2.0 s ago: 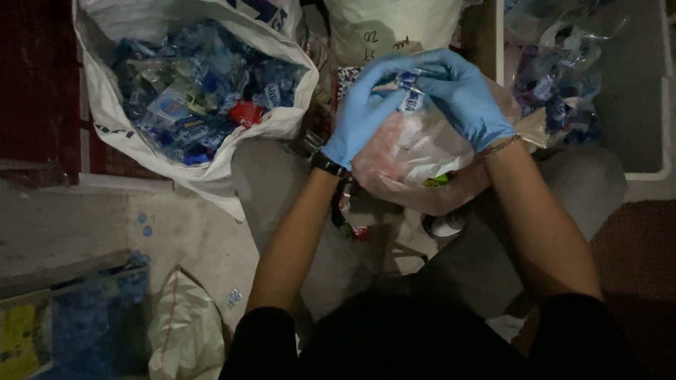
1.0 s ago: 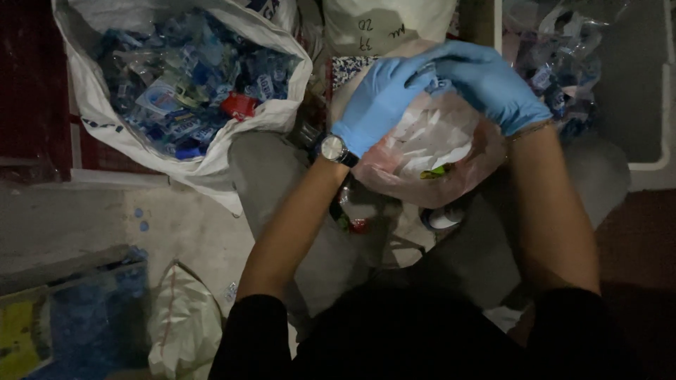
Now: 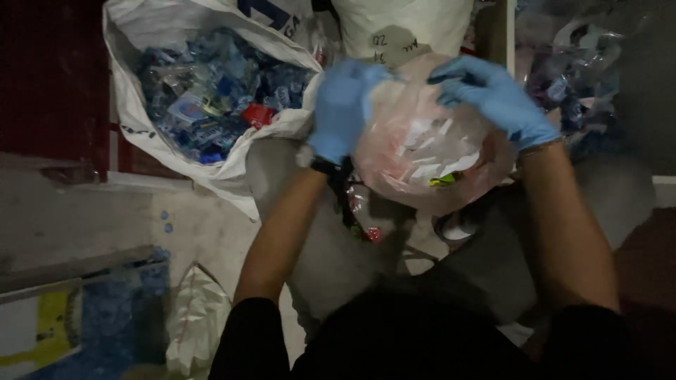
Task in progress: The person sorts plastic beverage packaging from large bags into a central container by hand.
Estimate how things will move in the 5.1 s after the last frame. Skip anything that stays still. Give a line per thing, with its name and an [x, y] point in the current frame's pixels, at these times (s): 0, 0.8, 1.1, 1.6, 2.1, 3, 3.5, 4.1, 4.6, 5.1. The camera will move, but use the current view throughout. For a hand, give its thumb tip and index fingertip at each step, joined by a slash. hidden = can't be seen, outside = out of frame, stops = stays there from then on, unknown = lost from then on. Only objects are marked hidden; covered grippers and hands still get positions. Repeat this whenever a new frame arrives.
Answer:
clear and blue plastic wrapper: hidden hidden hidden hidden [664, 58] [437, 84] [429, 77] [423, 90] [222, 64] hidden
left hand: [374, 77]/[384, 79] [230, 74]/[207, 61] [367, 108]/[379, 97] [387, 114]/[391, 109] [383, 119]/[397, 105] [445, 100]/[432, 69] [412, 75]/[409, 76] [416, 82]/[410, 88] [229, 70]/[223, 59] [324, 79]/[329, 58]

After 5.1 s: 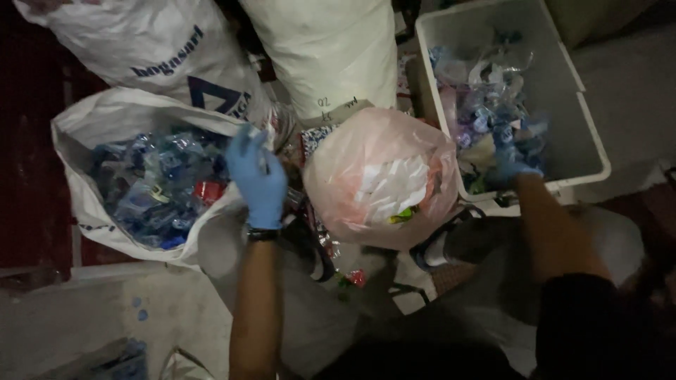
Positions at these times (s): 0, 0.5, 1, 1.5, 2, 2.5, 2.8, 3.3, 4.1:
pale blue plastic label: hidden hidden hidden hidden hidden [500, 52] [405, 77] [342, 142] hidden
pale green plastic label: hidden hidden hidden hidden hidden [500, 47] [449, 59] [380, 109] [369, 114]
dark blue bottle label: hidden hidden [518, 92] [544, 57] [541, 51] [532, 42] [470, 50] [374, 151] [369, 152]
left hand: [263, 151]/[264, 134] [279, 151]/[286, 136] [287, 152]/[294, 140] [296, 152]/[303, 133] [307, 153]/[315, 131] [328, 156]/[336, 137] [358, 161]/[348, 130] [317, 160]/[325, 144] [213, 187]/[195, 196]
right hand: [490, 151]/[498, 139] [498, 137]/[501, 136] [530, 82]/[528, 83] [548, 47]/[549, 56] [568, 48]/[560, 56] [543, 37]/[543, 61] [467, 55]/[456, 52] [392, 95]/[391, 98] [392, 99]/[386, 98]

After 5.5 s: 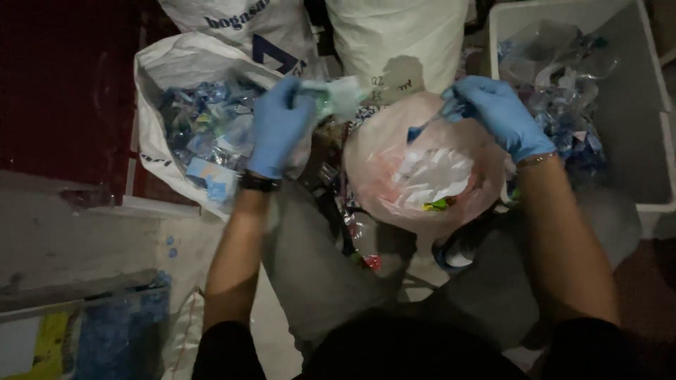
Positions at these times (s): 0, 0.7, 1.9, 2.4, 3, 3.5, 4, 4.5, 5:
pale green plastic label: [331, 97] [238, 139] [224, 117] stops
dark blue bottle label: [444, 112] [448, 114] [417, 127] [404, 126] [408, 131] [247, 98] hidden hidden hidden
left hand: [308, 97]/[311, 97] [266, 145]/[250, 123] [423, 128]/[417, 115] [403, 122]/[404, 114] [407, 127]/[403, 110] [260, 98]/[253, 87] [379, 136]/[394, 131] [378, 140]/[387, 133] [374, 144]/[390, 137]
right hand: [458, 87]/[448, 89] [464, 90]/[454, 98] [419, 126]/[419, 107] [410, 107]/[405, 118] [407, 124]/[410, 121] [480, 88]/[471, 95] [610, 137]/[608, 136] [506, 188]/[513, 183] [570, 138]/[571, 139]

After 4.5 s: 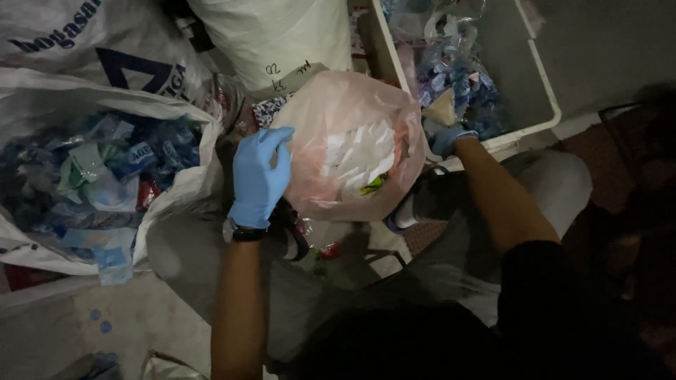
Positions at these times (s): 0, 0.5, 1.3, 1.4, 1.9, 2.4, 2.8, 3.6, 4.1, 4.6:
long blue label with white lettering: hidden [462, 78] [480, 67] [482, 65] [485, 53] [478, 45] [470, 38] [326, 110] [284, 93] [46, 163]
clear wrapper with green print: hidden hidden hidden hidden hidden hidden hidden [348, 134] [318, 113] [346, 70]
left hand: [284, 141]/[291, 131] [282, 147]/[296, 134] [290, 147]/[302, 135] [290, 147]/[303, 135] [290, 145]/[302, 133] [298, 139]/[303, 110] [307, 140]/[317, 122] [328, 129]/[304, 98] [247, 115]/[251, 135] [58, 149]/[20, 147]
right hand: [425, 144]/[430, 137] [465, 83]/[466, 83] [500, 51]/[498, 53] [499, 45]/[505, 58] [510, 39]/[505, 40] [503, 32]/[508, 54] [503, 32]/[499, 39] [352, 93]/[351, 84] [321, 78]/[325, 79] [352, 48]/[365, 59]

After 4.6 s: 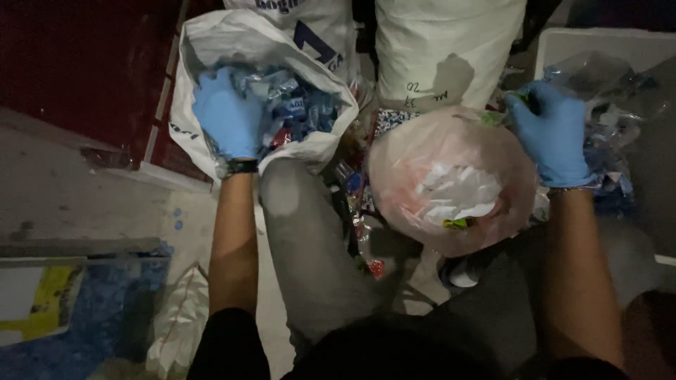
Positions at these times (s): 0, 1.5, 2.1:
long blue label with white lettering: [243, 84] [285, 111] [285, 111]
clear wrapper with green print: [496, 111] [458, 107] [446, 113]
left hand: [258, 78]/[239, 66] [437, 116]/[441, 111] [426, 110]/[436, 107]
right hand: [513, 95]/[520, 109] [498, 115]/[492, 108] [480, 137]/[471, 131]

